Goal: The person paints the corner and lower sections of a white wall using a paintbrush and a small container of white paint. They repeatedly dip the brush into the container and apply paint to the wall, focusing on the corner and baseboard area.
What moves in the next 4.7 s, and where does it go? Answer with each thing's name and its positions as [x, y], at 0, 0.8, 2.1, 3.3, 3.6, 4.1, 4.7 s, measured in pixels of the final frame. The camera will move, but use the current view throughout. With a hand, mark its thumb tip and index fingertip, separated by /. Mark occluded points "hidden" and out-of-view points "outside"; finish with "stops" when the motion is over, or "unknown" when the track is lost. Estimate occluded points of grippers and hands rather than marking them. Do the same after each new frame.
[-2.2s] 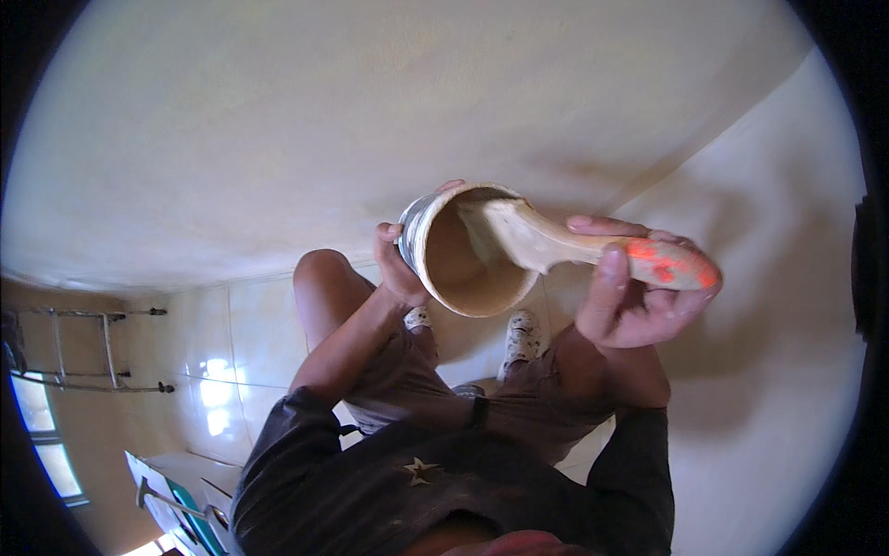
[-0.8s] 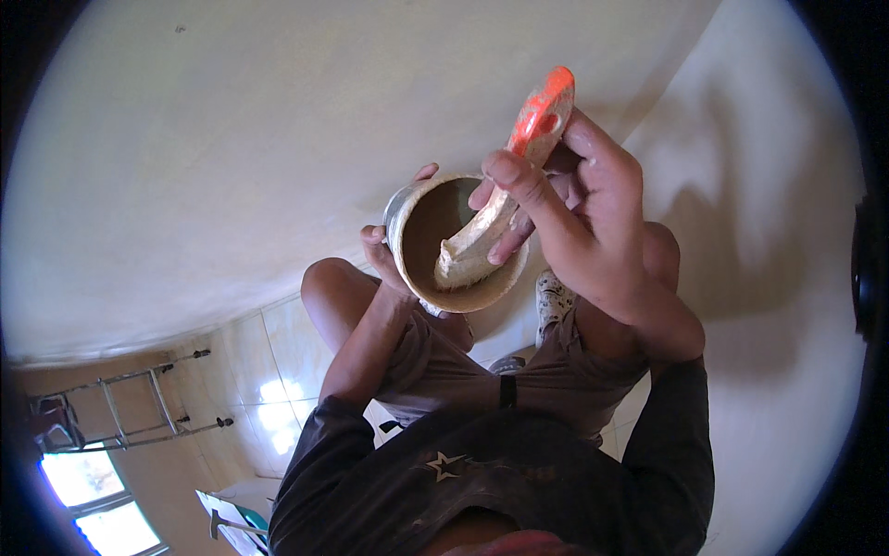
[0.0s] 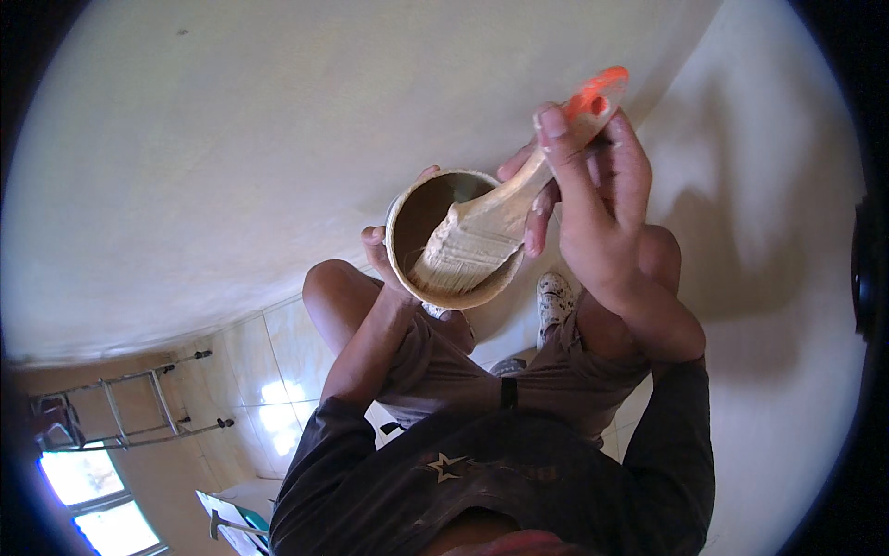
small white paint container: [454, 239] [446, 208] [433, 186] [427, 174] [420, 172] [416, 173] [416, 183]
paintbrush with orange handle: [514, 197] [517, 179] [564, 175] hidden hidden hidden hidden
left hand: [374, 224]/[435, 174] [372, 228]/[423, 182] [365, 211]/[408, 171] [371, 206]/[421, 158] [367, 206]/[416, 155] [364, 204]/[419, 155] [377, 202]/[424, 161]
right hand: [540, 121]/[548, 120] [562, 106]/[576, 108] [613, 189]/[623, 172] unknown

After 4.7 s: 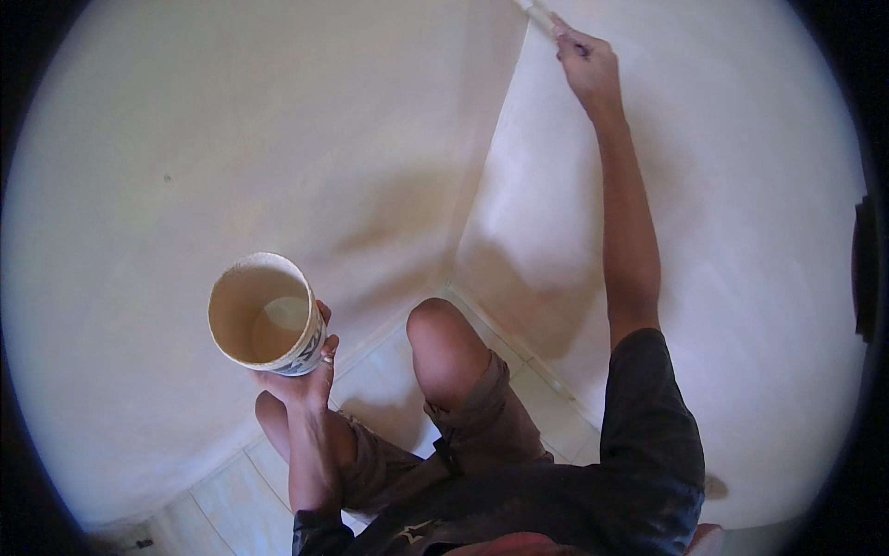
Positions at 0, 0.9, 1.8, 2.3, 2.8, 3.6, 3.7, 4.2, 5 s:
paintbrush with orange handle: [542, 17] [552, 45] [537, 63] [465, 265] [479, 202] [470, 237] [492, 199] [468, 288] [461, 284]
right hand: [550, 37]/[551, 31] [564, 71]/[562, 66] [554, 94]/[551, 81] [476, 273]/[476, 267] [489, 205]/[487, 218] [477, 241]/[485, 261] [499, 208]/[503, 230] [472, 282]/[478, 302] [471, 284]/[475, 304]

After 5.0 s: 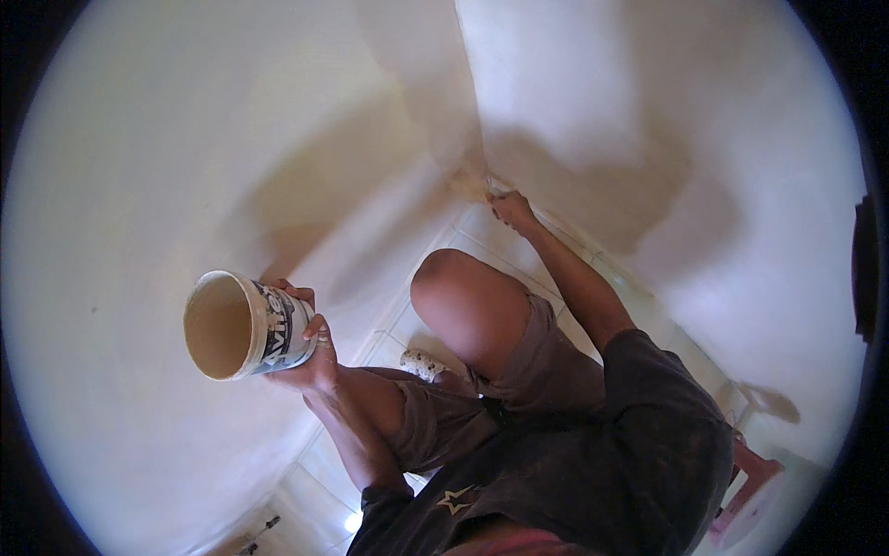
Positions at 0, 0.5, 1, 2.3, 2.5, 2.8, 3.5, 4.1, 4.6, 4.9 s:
small white paint container: [250, 325] [250, 340] [247, 334] [243, 349] [243, 339] [243, 343] [239, 353] stops
paintbrush with orange handle: [479, 190] [463, 118] [476, 185] [463, 181] [481, 209] [476, 187] [489, 185] [470, 209] [487, 188] [474, 202]
left hand: [249, 343]/[258, 287] [245, 353]/[260, 294] [244, 351]/[252, 297] [242, 352]/[257, 295] [242, 352]/[257, 294] [239, 351]/[256, 293] [238, 357]/[251, 300] [239, 358]/[255, 297] stops
right hand: [490, 188]/[501, 208] [480, 131]/[482, 155] [476, 192]/[492, 205] [472, 186]/[477, 205] [481, 209]/[490, 220] [476, 199]/[480, 204] [493, 203]/[496, 195] [478, 211]/[482, 216] [483, 204]/[490, 210] [480, 216]/[480, 219]

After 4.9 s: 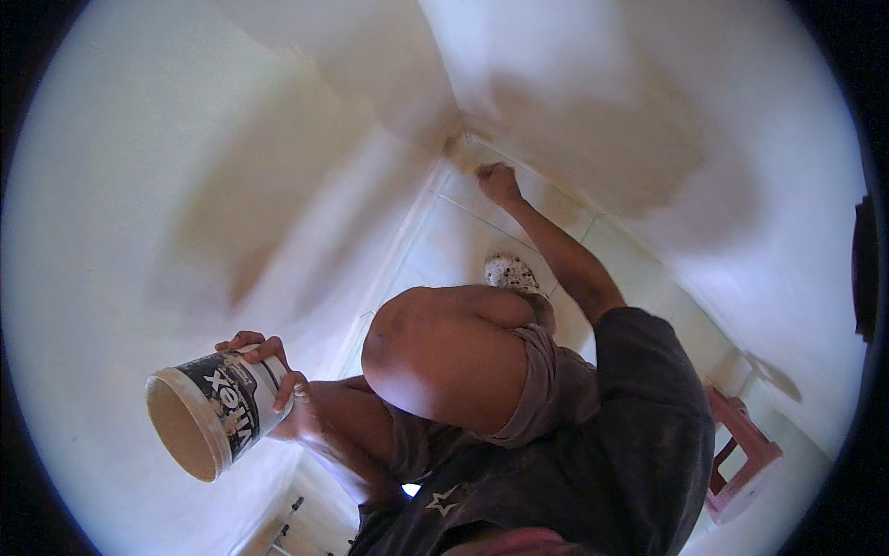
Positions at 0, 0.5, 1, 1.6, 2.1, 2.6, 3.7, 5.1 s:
paintbrush with orange handle: [468, 158] [475, 141] [459, 162] [467, 165] [459, 183] [424, 275] [435, 213] [491, 130]
right hand: [475, 175]/[475, 177] [478, 160]/[483, 165] [465, 179]/[472, 181] [476, 178]/[479, 184] [472, 194]/[470, 189] [447, 261]/[442, 260] [444, 231]/[443, 229] [482, 159]/[484, 157]

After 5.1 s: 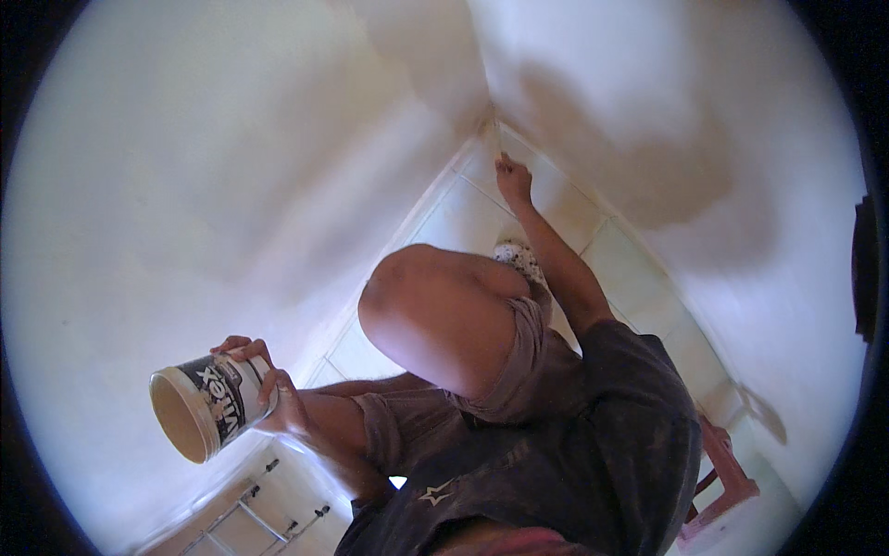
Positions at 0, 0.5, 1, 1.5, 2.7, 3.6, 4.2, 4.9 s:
small white paint container: [213, 402] [213, 399] [219, 415] [215, 400] [246, 331] [244, 351] [246, 369] [262, 360]
paintbrush with orange handle: [495, 143] [467, 150] [453, 193] [505, 129] [94, 419] [148, 493] [149, 461] [151, 447]
left hand: [218, 410]/[211, 357] [217, 409]/[211, 358] [229, 420]/[220, 372] [223, 401]/[216, 353] [229, 381]/[232, 325] [231, 402]/[217, 353] [223, 395]/[226, 336] [230, 397]/[240, 330]
right hand: [484, 172]/[487, 170] [463, 177]/[469, 181] [469, 194]/[471, 195] [497, 153]/[501, 149] unknown

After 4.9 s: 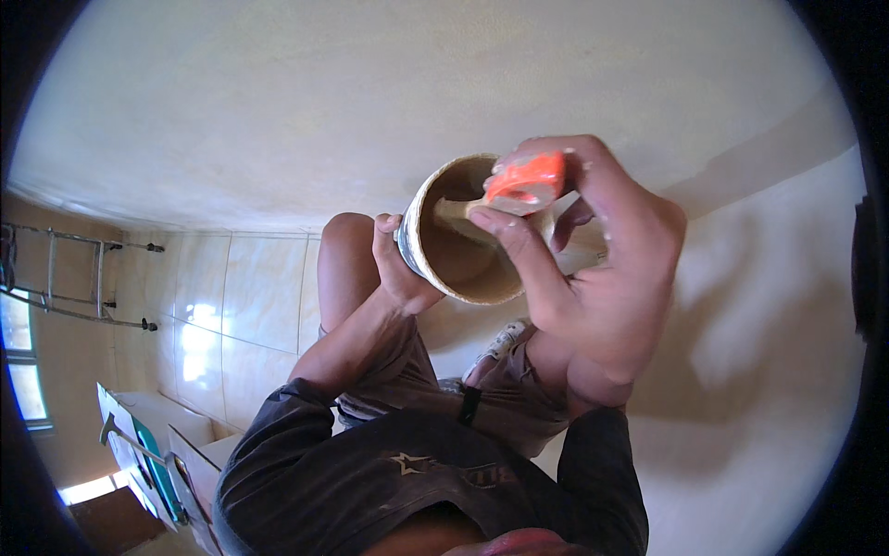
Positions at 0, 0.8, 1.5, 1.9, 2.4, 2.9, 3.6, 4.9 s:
small white paint container: [465, 229] [456, 206] [448, 196] [447, 194] [440, 190] [450, 192] [457, 198] [442, 187]
paintbrush with orange handle: [489, 200] [513, 211] [506, 189] [494, 178] [483, 261] [538, 179] [510, 161] [469, 206]
left hand: [395, 208]/[459, 186] [386, 203]/[453, 181] [381, 200]/[450, 180] [378, 199]/[448, 180] [364, 201]/[437, 175] [362, 211]/[425, 174] [370, 202]/[436, 170] [356, 203]/[421, 171]
right hand: [487, 203]/[512, 173] [521, 226]/[559, 195] [516, 192]/[540, 163] [500, 183]/[530, 160] [502, 287]/[544, 279] [557, 140]/[633, 100] [498, 162]/[573, 121] [487, 219]/[524, 209]

